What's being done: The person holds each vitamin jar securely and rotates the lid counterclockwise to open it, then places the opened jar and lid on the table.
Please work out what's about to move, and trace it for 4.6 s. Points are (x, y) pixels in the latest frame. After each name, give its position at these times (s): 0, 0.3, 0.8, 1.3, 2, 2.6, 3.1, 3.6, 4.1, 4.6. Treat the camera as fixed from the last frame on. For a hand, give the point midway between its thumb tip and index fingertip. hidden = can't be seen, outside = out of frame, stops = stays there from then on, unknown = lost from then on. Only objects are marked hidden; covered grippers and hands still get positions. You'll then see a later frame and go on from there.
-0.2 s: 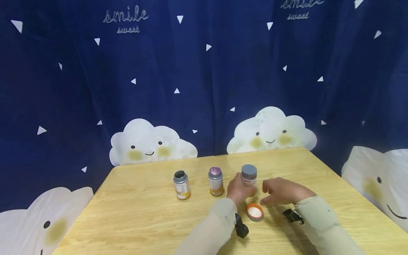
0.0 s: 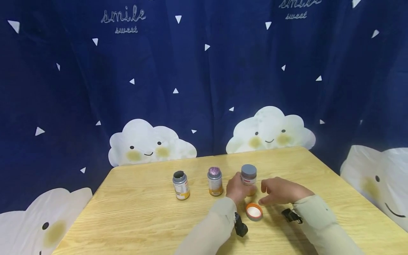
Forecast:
vitamin jar with white and orange label: (249, 183) (249, 182) (240, 182) (217, 201) (220, 226) stops
gray jar lid with orange inside: (249, 171) (249, 170) (241, 169) (221, 186) (228, 214) stops
left hand: (252, 183) (252, 182) (245, 180) (222, 200) (223, 227) (222, 233) stops
right hand: (263, 198) (263, 199) (262, 200) (249, 204) (232, 212) (229, 220) (229, 220) (228, 219) (225, 220) (227, 216)

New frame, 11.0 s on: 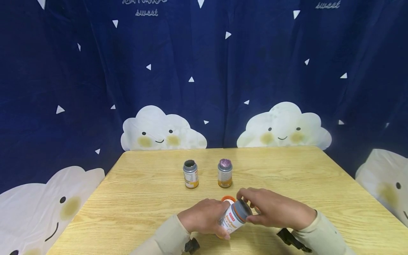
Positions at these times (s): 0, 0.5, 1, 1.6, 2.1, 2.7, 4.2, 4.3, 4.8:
right hand: (244, 212) (241, 204) (241, 205) (240, 206) (241, 211) (239, 203) (241, 210) stops

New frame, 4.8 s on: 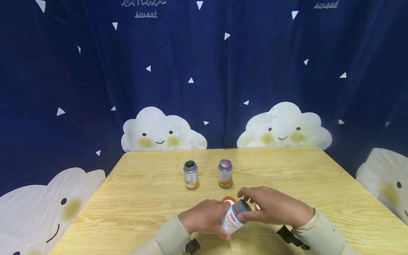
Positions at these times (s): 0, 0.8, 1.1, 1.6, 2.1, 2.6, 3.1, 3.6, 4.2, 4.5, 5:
right hand: (240, 209) (241, 204) (241, 206) (242, 209) (241, 203) (242, 203) (241, 204) (242, 206) (242, 208) (242, 204) (243, 201)

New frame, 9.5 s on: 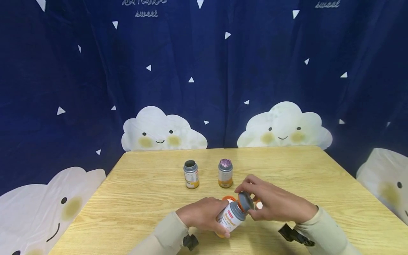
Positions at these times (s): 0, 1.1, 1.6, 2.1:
vitamin jar with white and orange label: (230, 218) (196, 197) (192, 197) (191, 196)
gray jar lid with orange inside: (246, 203) (255, 183) (255, 186) (254, 188)
left hand: (231, 224) (203, 198) (198, 198) (197, 196)
right hand: (243, 202) (255, 183) (254, 186) (254, 189)

